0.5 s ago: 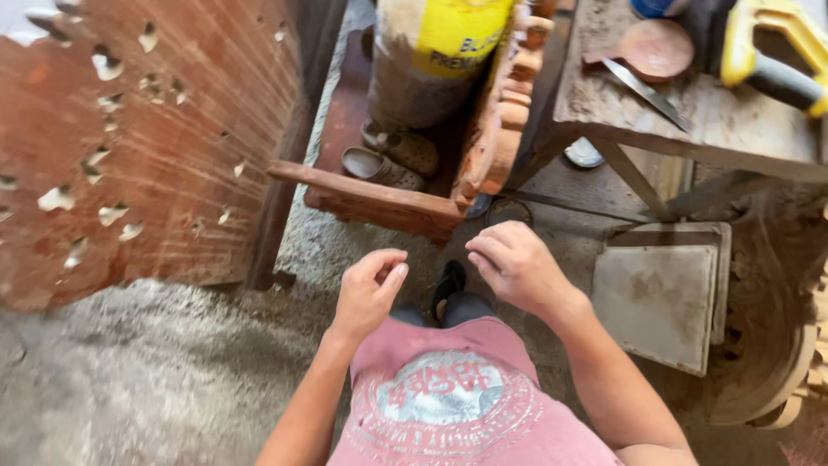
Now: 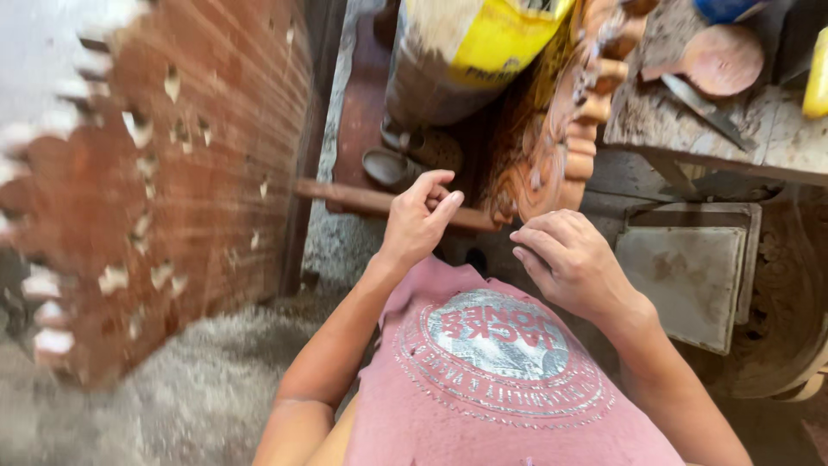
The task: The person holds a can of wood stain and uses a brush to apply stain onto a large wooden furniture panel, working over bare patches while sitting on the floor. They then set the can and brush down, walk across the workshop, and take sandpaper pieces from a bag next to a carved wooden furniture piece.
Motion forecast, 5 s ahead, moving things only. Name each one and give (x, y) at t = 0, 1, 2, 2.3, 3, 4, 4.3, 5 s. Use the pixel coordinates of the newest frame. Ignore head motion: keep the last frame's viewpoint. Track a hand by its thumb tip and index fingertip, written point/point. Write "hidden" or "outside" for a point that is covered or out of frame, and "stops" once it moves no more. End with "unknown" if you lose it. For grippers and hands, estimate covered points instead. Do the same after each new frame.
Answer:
yellow and white sack of sandpaper scraps: (468, 58) (432, 33) outside outside outside outside outside outside
left hand: (458, 193)/(449, 174) (371, 66)/(358, 3) outside outside (444, 14)/outside outside outside outside
right hand: (516, 247)/(517, 233) (429, 155)/(434, 153) outside outside (496, 9)/outside outside outside outside

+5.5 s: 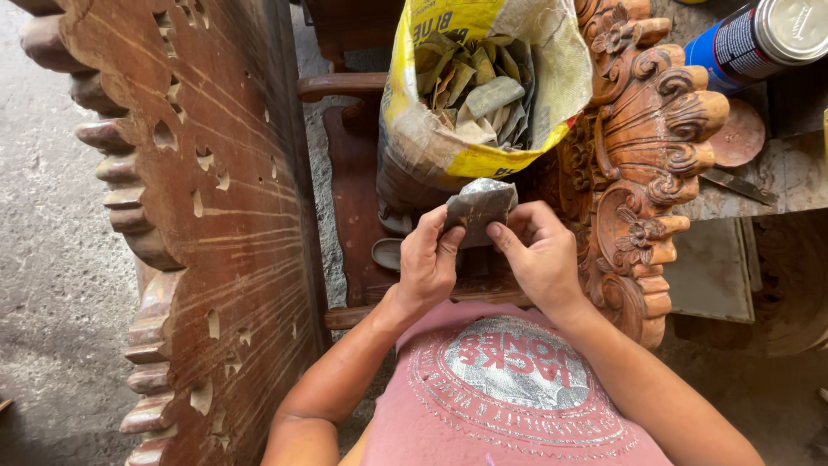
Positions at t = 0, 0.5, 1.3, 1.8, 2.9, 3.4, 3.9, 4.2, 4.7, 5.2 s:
yellow and white sack of sandpaper scraps: (479, 104) (479, 104) (479, 104) (479, 104) (452, 212) (489, 204) (487, 213) (488, 193) (472, 175) (466, 166)
light gray sandpaper piece: (484, 188) (486, 190) (444, 163) (444, 172) hidden hidden hidden hidden hidden hidden
dark gray sandpaper piece: (479, 216) (476, 215) (417, 160) hidden hidden hidden hidden hidden hidden hidden
yellow sandpaper sheet: hidden hidden (503, 43) outside (498, 174) stops
left hand: (458, 226)/(458, 207) (472, 217)/(460, 204) (432, 162)/(434, 124) (437, 174)/(446, 110) (379, 274)/(382, 273) (394, 318)/(390, 319) (416, 294)/(413, 297) (410, 267)/(408, 269) (426, 241)/(425, 243) (417, 230)/(416, 229)
right hand: (492, 224)/(503, 224) (510, 217)/(509, 207) (539, 29)/(543, 14) outside (518, 334)/(512, 327) (474, 261)/(468, 247) (508, 250)/(515, 246) (434, 179)/(426, 167) (449, 185)/(462, 180) (438, 151)/(455, 143)

